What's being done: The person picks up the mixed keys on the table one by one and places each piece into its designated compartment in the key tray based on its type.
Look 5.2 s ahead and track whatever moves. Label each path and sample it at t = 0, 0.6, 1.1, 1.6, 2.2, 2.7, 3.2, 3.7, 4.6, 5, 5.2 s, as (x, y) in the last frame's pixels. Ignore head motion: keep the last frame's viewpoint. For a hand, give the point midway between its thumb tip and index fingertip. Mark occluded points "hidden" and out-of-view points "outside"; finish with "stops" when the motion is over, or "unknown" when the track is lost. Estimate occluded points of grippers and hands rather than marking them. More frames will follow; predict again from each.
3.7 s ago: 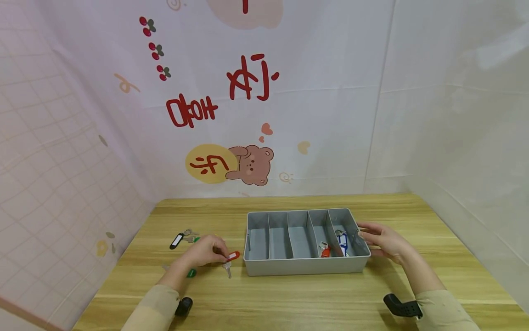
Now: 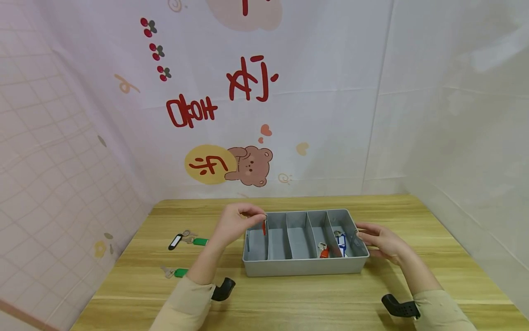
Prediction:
key with red tag: (264, 227) (283, 225) (294, 223) (303, 223) (311, 224) (316, 226) (318, 226) (320, 229) (318, 240) stops
left hand: (266, 218) (286, 216) (298, 214) (307, 212) (314, 214) (319, 216) (321, 216) (322, 219) (317, 215) (312, 215) (309, 215)

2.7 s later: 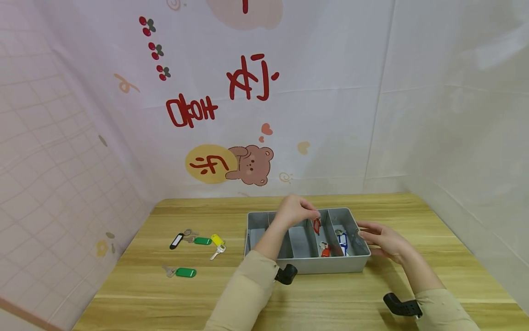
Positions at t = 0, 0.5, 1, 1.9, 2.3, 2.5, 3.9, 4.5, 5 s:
key with red tag: (317, 225) (319, 226) (322, 228) (319, 240) stops
left hand: (320, 215) (322, 215) (323, 218) (318, 215) (313, 215) (310, 215) (286, 211) (264, 215) (248, 219)

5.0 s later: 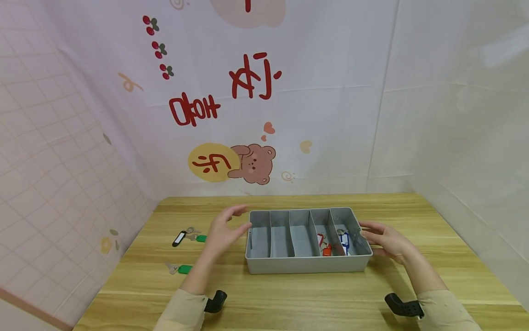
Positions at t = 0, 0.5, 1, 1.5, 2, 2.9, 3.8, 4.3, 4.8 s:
left hand: (249, 217) (227, 217) (210, 216) (201, 223) (197, 229) (196, 237) (194, 241) (194, 242) (193, 236)

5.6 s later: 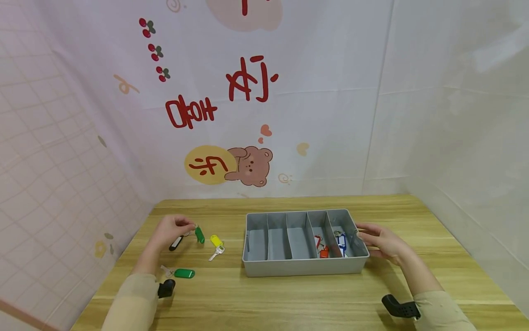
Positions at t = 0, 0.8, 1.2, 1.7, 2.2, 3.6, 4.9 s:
key with green tag: (199, 234) (199, 224) (204, 221) (216, 219) (231, 220) (278, 221) (296, 219)
left hand: (194, 228) (194, 217) (199, 215) (212, 211) (228, 211) (277, 212) (296, 209)

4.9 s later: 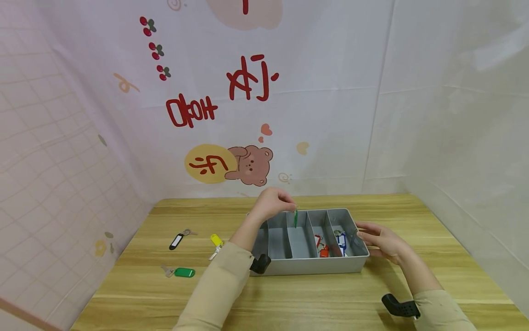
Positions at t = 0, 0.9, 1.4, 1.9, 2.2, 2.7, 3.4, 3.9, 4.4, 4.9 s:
key with green tag: (296, 218) (295, 228) (295, 232) stops
left hand: (297, 208) (295, 220) (296, 222) (297, 217) (297, 216) (293, 217) (283, 219) (270, 224) (250, 226) (224, 231)

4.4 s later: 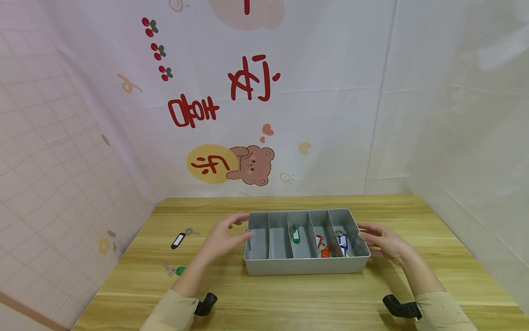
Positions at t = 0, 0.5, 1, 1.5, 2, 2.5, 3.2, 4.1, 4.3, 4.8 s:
key with green tag: (179, 270) (179, 270) (179, 270) (179, 270) (179, 270) (179, 270) (185, 271) (184, 270) (186, 268) (188, 265)
left hand: (251, 226) (225, 231) (206, 237) (192, 251) (183, 263) (178, 269) (177, 272) (176, 267) (177, 264) (182, 257)

